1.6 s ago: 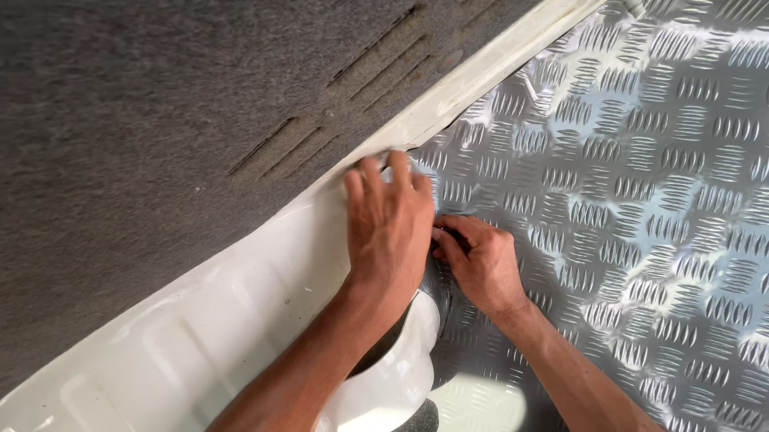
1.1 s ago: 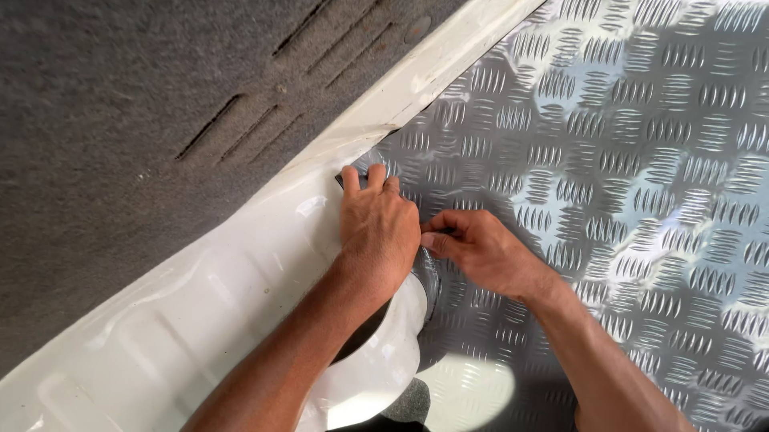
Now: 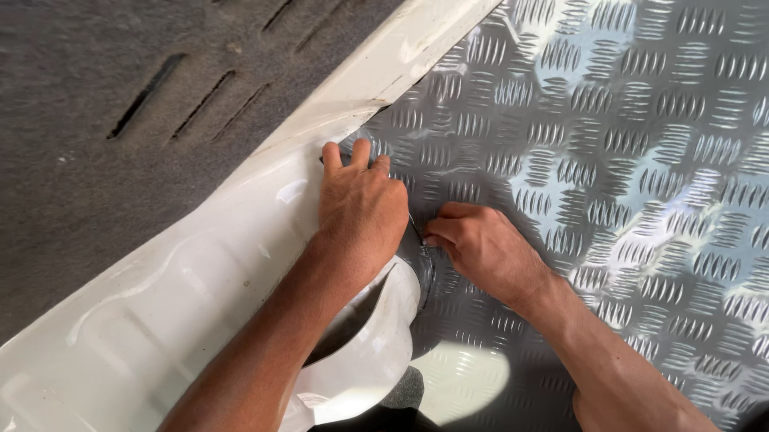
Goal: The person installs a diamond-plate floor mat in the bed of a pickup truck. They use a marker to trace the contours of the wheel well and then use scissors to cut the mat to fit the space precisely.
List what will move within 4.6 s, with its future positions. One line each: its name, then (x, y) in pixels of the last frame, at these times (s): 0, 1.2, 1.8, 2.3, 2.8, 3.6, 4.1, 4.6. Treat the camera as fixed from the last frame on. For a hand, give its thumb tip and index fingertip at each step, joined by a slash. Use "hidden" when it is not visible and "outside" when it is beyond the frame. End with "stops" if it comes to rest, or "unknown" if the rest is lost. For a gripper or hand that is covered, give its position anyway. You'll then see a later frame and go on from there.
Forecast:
black and white marker: (422, 239) (382, 147) (733, 285) outside stops
large dark scissors: hidden hidden outside outside outside outside outside (471, 409)
gray diamond-plate floor mat: (589, 216) (610, 200) (660, 201) (638, 243) (659, 275) (699, 287) (683, 282) (702, 338)
left hand: (384, 218)/(378, 227) (352, 170)/(351, 162) (355, 176)/(354, 162) (409, 260)/(417, 230) (396, 273)/(402, 252) (445, 302)/(438, 294) (422, 251)/(419, 250) (401, 418)/(403, 401)
right hand: (426, 238)/(422, 233) (382, 152)/(386, 145) (739, 304)/(739, 283) outside outside outside/(677, 391) (441, 362)/(431, 365) (439, 364)/(445, 374)

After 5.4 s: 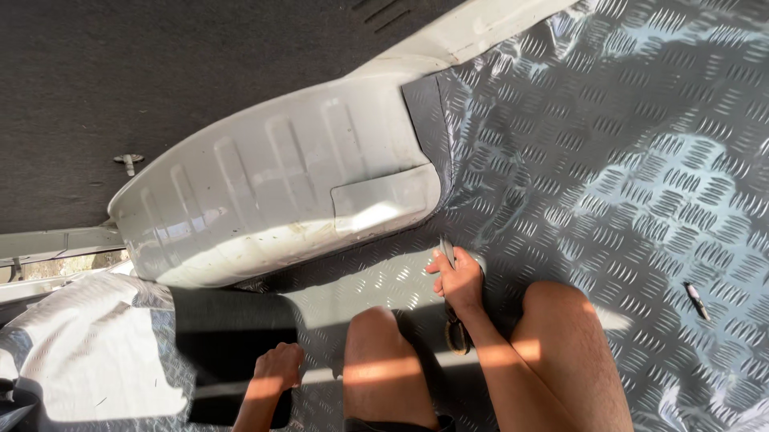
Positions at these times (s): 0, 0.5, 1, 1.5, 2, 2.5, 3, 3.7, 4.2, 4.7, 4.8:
large dark scissors: (452, 294) (451, 294) (473, 281) (482, 301) (547, 298) stops
gray diamond-plate floor mat: (589, 240) (589, 240) (589, 240) (625, 252) (623, 245) (658, 268) (665, 262) (652, 275) (671, 271) (658, 265) (662, 272)
left hand: (296, 364)/(301, 354) (396, 279)/(405, 263) (445, 263)/(460, 239) (424, 97)/(393, 62) (439, 117)/(420, 118) (415, 107)/(396, 110) (395, 102)/(379, 98) (392, 83)/(384, 66) (646, 170)/(670, 134) stops
right hand: (437, 253)/(436, 261) (444, 252)/(442, 259) (490, 233)/(485, 242) (526, 243)/(516, 255) (482, 201)/(533, 190) (488, 185)/(522, 161) (595, 152)/(656, 132) (675, 152)/(750, 144) outside outside outside

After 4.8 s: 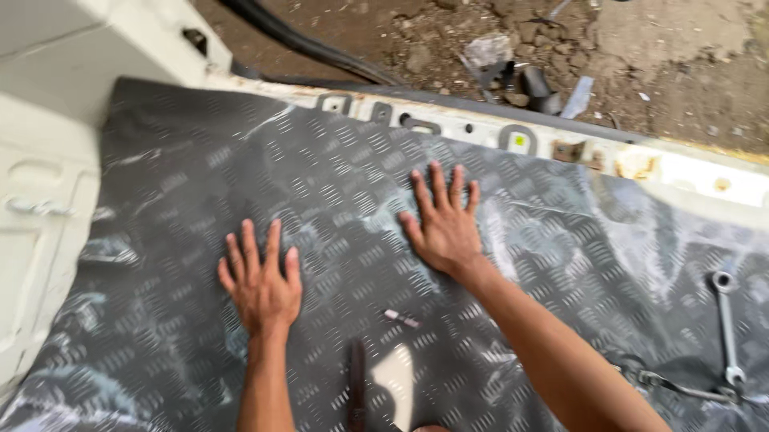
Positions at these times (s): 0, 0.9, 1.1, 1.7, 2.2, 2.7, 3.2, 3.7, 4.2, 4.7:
gray diamond-plate floor mat: (384, 288) (380, 318) (380, 315) (379, 304) (379, 301) (387, 293) (388, 284) (390, 285) (392, 278) (380, 287)
left hand: (294, 251)/(274, 221) (292, 251)/(276, 225) (293, 250)/(276, 224) (291, 253)/(274, 227) (289, 256)/(271, 231) (342, 132)/(345, 111) (336, 176)/(340, 166) (329, 209)/(343, 196) (345, 173)/(322, 137) (355, 160)/(322, 124)
right hand: (403, 215)/(419, 172) (408, 215)/(419, 177) (410, 213)/(421, 175) (407, 214)/(418, 175) (405, 216)/(417, 177) (403, 219)/(416, 179) (401, 221)/(415, 181) (400, 223)/(414, 189) (401, 222)/(414, 183) (404, 219)/(416, 180)

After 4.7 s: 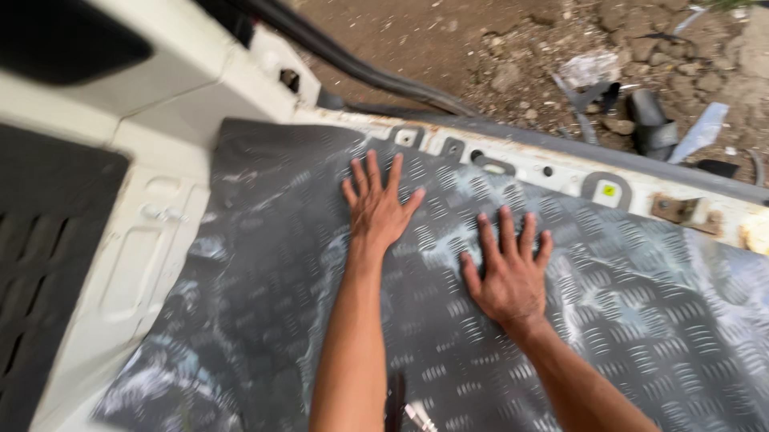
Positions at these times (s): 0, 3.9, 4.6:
gray diamond-plate floor mat: (433, 318) (386, 327) (386, 327)
left hand: (424, 188)/(397, 150) (300, 408)/(277, 382) (308, 406)/(285, 381)
right hand: (466, 254)/(485, 215) (472, 247)/(492, 211) (457, 240)/(452, 231)

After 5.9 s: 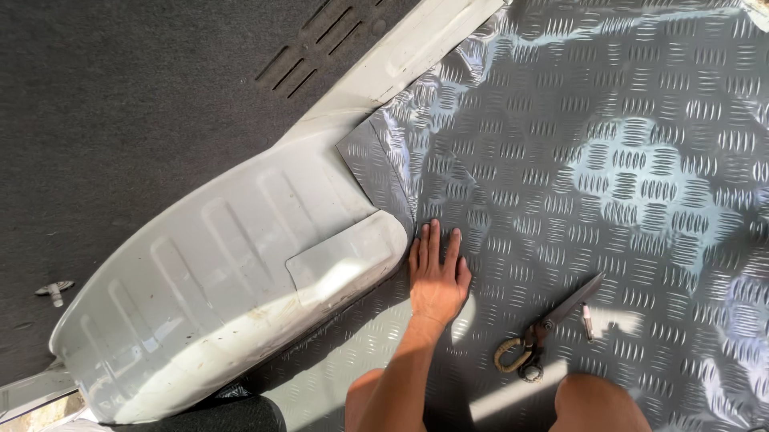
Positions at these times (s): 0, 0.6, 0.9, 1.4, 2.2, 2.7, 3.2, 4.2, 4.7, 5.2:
large dark scissors: (544, 328) (549, 325) (539, 332) (504, 331) (430, 351) (404, 347) (390, 332) (379, 321) stops
gray diamond-plate floor mat: (589, 228) (589, 228) (595, 269) (581, 265) (589, 268) (588, 278) (571, 281) (552, 278) stops
left hand: (463, 255)/(457, 223) (362, 173)/(313, 139) (367, 175)/(328, 144) (402, 185)/(399, 174) (420, 223)/(408, 221) (411, 226)/(407, 220) (409, 227)/(402, 214) (391, 210)/(374, 213) stops

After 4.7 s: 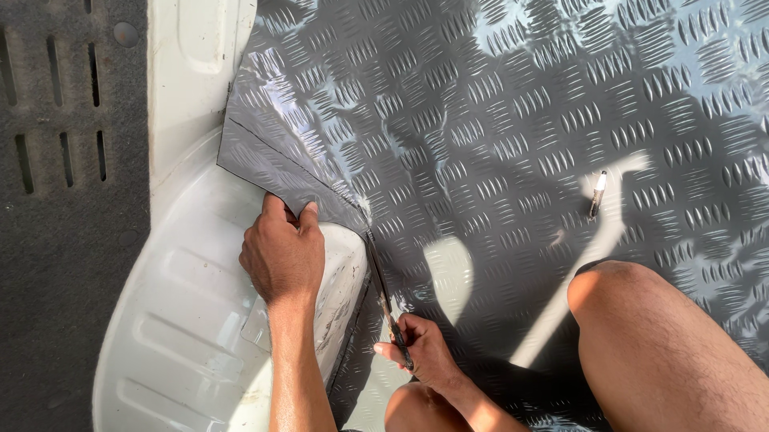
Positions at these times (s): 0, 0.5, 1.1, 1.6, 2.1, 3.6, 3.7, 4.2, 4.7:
large dark scissors: (388, 312) (390, 307) (391, 302) (393, 296) (394, 293) (404, 273) (405, 272) (404, 259) (393, 245)
gray diamond-plate floor mat: (523, 168) (518, 163) (517, 162) (515, 159) (519, 157) (506, 132) (508, 131) (495, 110) (486, 102)
left hand: (311, 206)/(298, 218) (309, 207)/(297, 216) (306, 209)/(295, 222) (304, 210)/(294, 223) (300, 213)/(290, 224) (296, 212)/(281, 224) (295, 212)/(276, 222) (291, 213)/(250, 212) (284, 213)/(227, 210)
right hand: (378, 345)/(402, 346) (379, 347)/(408, 347) (383, 345)/(413, 343) (387, 336)/(417, 335) (390, 338)/(421, 332) (413, 312)/(439, 304) (417, 309)/(444, 300) (415, 300)/(441, 285) (410, 293)/(444, 265)

